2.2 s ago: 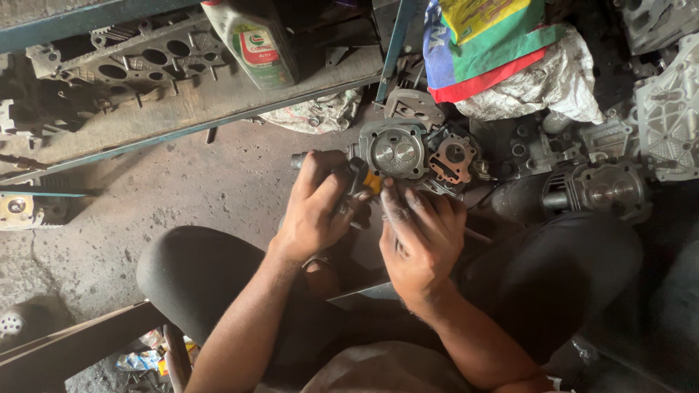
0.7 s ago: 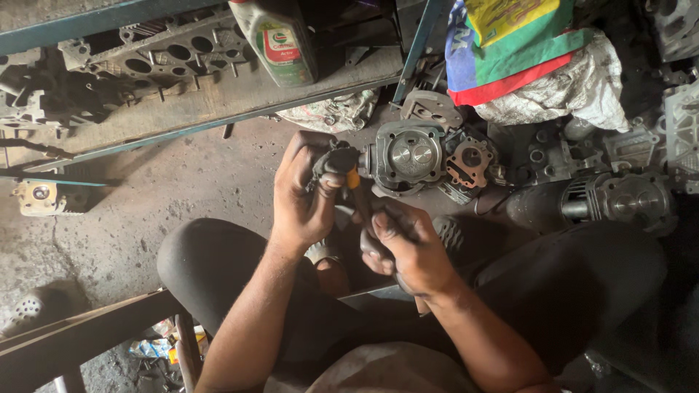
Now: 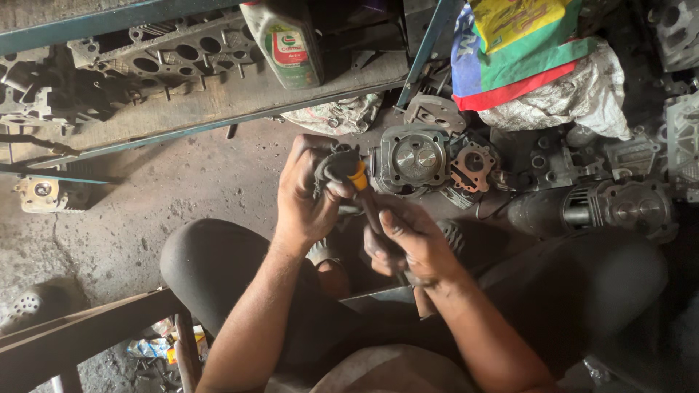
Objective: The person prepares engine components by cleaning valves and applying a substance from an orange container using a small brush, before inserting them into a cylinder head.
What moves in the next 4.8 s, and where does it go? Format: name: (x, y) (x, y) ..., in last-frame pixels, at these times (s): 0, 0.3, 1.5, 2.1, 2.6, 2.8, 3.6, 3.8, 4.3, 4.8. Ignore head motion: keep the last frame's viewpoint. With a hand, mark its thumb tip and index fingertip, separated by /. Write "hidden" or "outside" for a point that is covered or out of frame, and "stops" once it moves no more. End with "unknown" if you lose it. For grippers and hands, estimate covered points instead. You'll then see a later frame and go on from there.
valve lapping stick with orange suction cup: (372, 213) (373, 201) (391, 191) (367, 198) (379, 213) (377, 216) (386, 228) (421, 206) (393, 203) (382, 193)
dark grey rag: (335, 171) (334, 170) (355, 177) (364, 226) (365, 233) (365, 239) (370, 253) (350, 206) (326, 181) (334, 176)
left hand: (359, 183)/(345, 162) (358, 174)/(344, 154) (340, 154)/(366, 175) (377, 202)/(372, 178) (379, 225)/(373, 210) (381, 225)/(375, 208) (389, 258)/(388, 225) (366, 225)/(371, 190) (303, 161)/(327, 150) (338, 176)/(350, 146)
right hand: (390, 217)/(359, 203) (384, 213)/(372, 189) (397, 197)/(411, 186) (396, 216)/(391, 199) (403, 221)/(378, 227) (396, 224)/(383, 233) (406, 239)/(394, 244) (440, 221)/(415, 222) (413, 201)/(386, 211) (398, 192)/(374, 180)

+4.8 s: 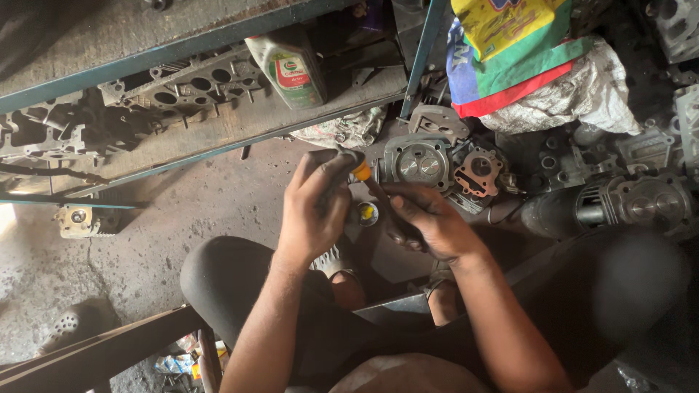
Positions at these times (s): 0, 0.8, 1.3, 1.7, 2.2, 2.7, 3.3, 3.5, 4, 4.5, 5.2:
valve lapping stick with orange suction cup: (381, 202) (397, 206) (412, 191) (414, 211) (402, 216) (400, 214) (553, 149) (535, 146) (454, 166) (472, 158) (446, 159)
dark grey rag: (334, 188) (339, 200) (342, 199) (311, 187) (323, 176) (373, 170) (514, 149) (469, 138) stops
left hand: (336, 188)/(346, 158) (341, 201)/(350, 181) (352, 206)/(355, 188) (301, 173)/(318, 174) (333, 169)/(334, 156) (343, 182)/(375, 180) (412, 214)/(408, 204) (406, 204)/(400, 194) (399, 234)/(391, 196) (398, 245)/(393, 204) (388, 250)/(395, 209)
right hand: (396, 201)/(373, 190) (399, 215)/(385, 192) (421, 198)/(408, 198) (401, 217)/(400, 193) (371, 226)/(365, 213) (403, 207)/(401, 193) (532, 131)/(569, 128) (515, 142)/(556, 116) (432, 177)/(443, 147) (438, 163)/(446, 157) (424, 173)/(427, 163)

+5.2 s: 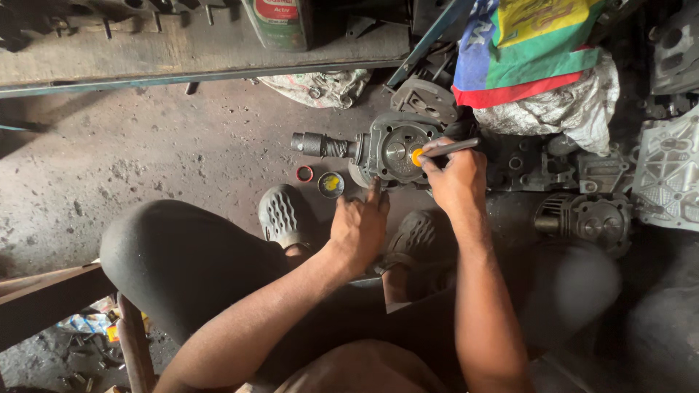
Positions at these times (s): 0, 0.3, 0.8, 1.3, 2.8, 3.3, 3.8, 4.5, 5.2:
valve lapping stick with orange suction cup: (447, 150) (445, 147) (441, 146) (448, 146) (444, 143) (440, 149) (474, 116) (437, 126) (455, 125)
left hand: (367, 234)/(381, 192) (373, 229)/(378, 192) (373, 226)/(375, 194) (380, 217)/(379, 192) (376, 216)/(375, 191) (380, 204)/(382, 183) (504, 111)/(493, 60) (468, 28)/(484, 13) (509, 143)/(483, 79)
right hand: (420, 160)/(426, 149) (415, 156)/(424, 146) (414, 155)/(425, 146) (445, 147)/(455, 124) (443, 134)/(463, 117) (488, 81)/(468, 119) (505, 69)/(500, 55) (464, 95)/(439, 84) (535, 59)/(495, 49)

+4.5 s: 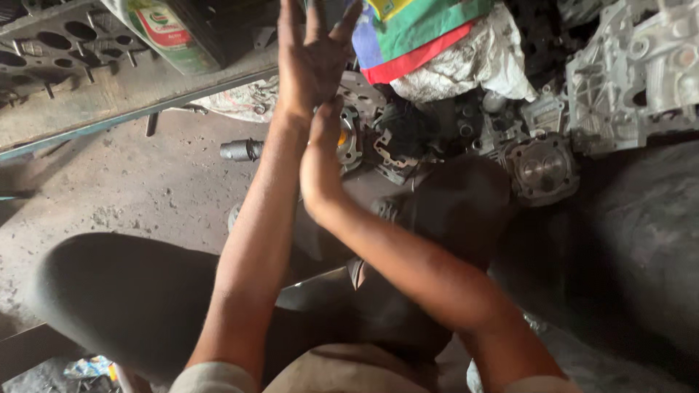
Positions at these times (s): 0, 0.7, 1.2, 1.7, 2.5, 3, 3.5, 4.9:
valve lapping stick with orange suction cup: (336, 118) (349, 112) (358, 108) (344, 116) (368, 104) (360, 107) (352, 109) (346, 120)
left hand: (305, 21)/outside (365, 121)/(341, 64) (342, 163)/(326, 112) (222, 131)/(251, 114) (340, 94)/(338, 57) (332, 33)/(368, 13) (315, 177)/(312, 165) (279, 195)/(271, 178)
right hand: (350, 82)/(341, 76) (408, 28)/(381, 27) (421, 14)/(396, 9) (342, 66)/(349, 102) (379, 52)/(345, 55) (370, 90)/(369, 72) (358, 32)/(351, 65) (349, 112)/(346, 92)

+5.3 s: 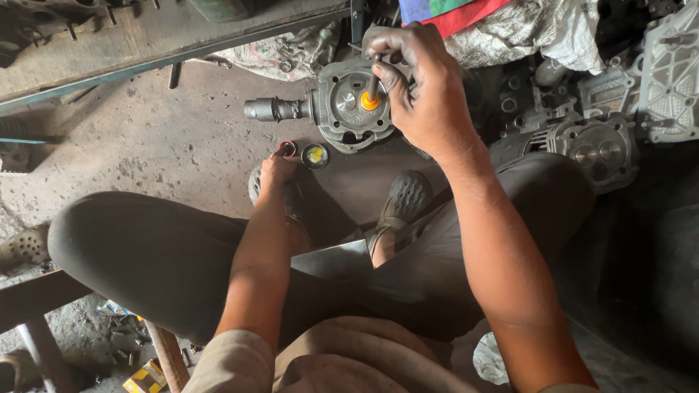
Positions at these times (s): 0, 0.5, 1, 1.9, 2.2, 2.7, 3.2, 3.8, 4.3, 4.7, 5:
left hand: (296, 165)/(287, 145) (293, 166)/(286, 144) (293, 166)/(287, 144) (368, 153)/(356, 110) (373, 153)/(356, 111) (366, 178)/(362, 163) (422, 180)/(420, 151) (439, 159)/(440, 142) (380, 235)/(371, 212) (366, 178)/(349, 152) outside
right hand: (374, 69)/(377, 50) (376, 68)/(370, 48) (369, 69)/(375, 51) (374, 58)/(385, 29) (376, 55)/(379, 26) (374, 61)/(374, 52) (377, 67)/(377, 55) (370, 77)/(366, 62) (373, 49)/(365, 65) (403, 17)/(414, 28) (408, 35)/(397, 22)

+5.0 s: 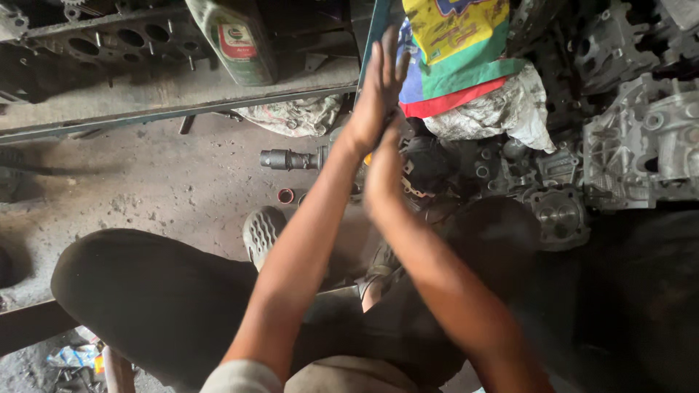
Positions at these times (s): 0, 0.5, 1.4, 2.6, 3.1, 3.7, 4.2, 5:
valve lapping stick with orange suction cup: (382, 133) (390, 129) (377, 126) (400, 126) (393, 126) (382, 122) (407, 137) (400, 139)
left hand: (376, 67)/(395, 42) (401, 76)/(403, 42) (373, 91)/(384, 64) (417, 99)/(418, 56) (379, 118)/(391, 90) (391, 101)/(401, 77) (389, 197)/(381, 180) (323, 217)/(307, 197)
right hand: (411, 103)/(401, 92) (410, 109)/(393, 98) (417, 98)/(408, 86) (434, 93)/(424, 81) (428, 97)/(430, 88) (408, 105)/(411, 88) (441, 68)/(423, 77) (433, 80)/(416, 111)

